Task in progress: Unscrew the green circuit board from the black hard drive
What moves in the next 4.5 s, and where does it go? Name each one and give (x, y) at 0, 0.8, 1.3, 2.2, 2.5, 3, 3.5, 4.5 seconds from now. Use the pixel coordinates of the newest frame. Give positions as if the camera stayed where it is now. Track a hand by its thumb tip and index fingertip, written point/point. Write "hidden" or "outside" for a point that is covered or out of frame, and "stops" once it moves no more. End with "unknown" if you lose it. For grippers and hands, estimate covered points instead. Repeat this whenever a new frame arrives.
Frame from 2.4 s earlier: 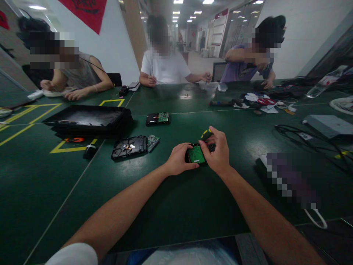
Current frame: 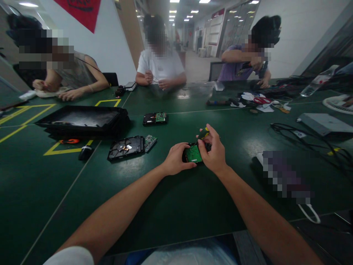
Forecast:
right hand: (200, 141)/(207, 124) (198, 142)/(205, 125) (199, 142)/(205, 124) (198, 142)/(206, 124) (198, 142)/(206, 124) (198, 142)/(206, 125) (199, 141)/(204, 124) (207, 130)/(198, 129)

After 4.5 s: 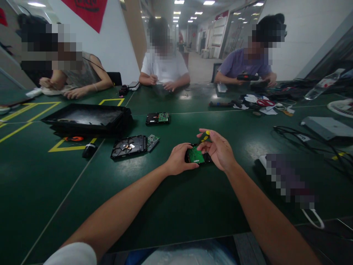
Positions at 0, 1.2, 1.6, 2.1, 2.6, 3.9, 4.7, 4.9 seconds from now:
yellow and black screwdriver: (205, 137) (204, 138) (205, 138) (204, 139) (199, 136) (198, 129) stops
left hand: (197, 166)/(194, 148) (198, 166)/(194, 148) (197, 166)/(193, 148) (197, 166)/(194, 148) (197, 165)/(194, 148) (196, 158)/(192, 142) stops
right hand: (211, 131)/(201, 129) (212, 131)/(200, 133) (210, 134)/(204, 136) (211, 133)/(201, 134) (202, 128)/(196, 131) (201, 122)/(196, 124) (200, 118)/(196, 121) (199, 119)/(194, 121)

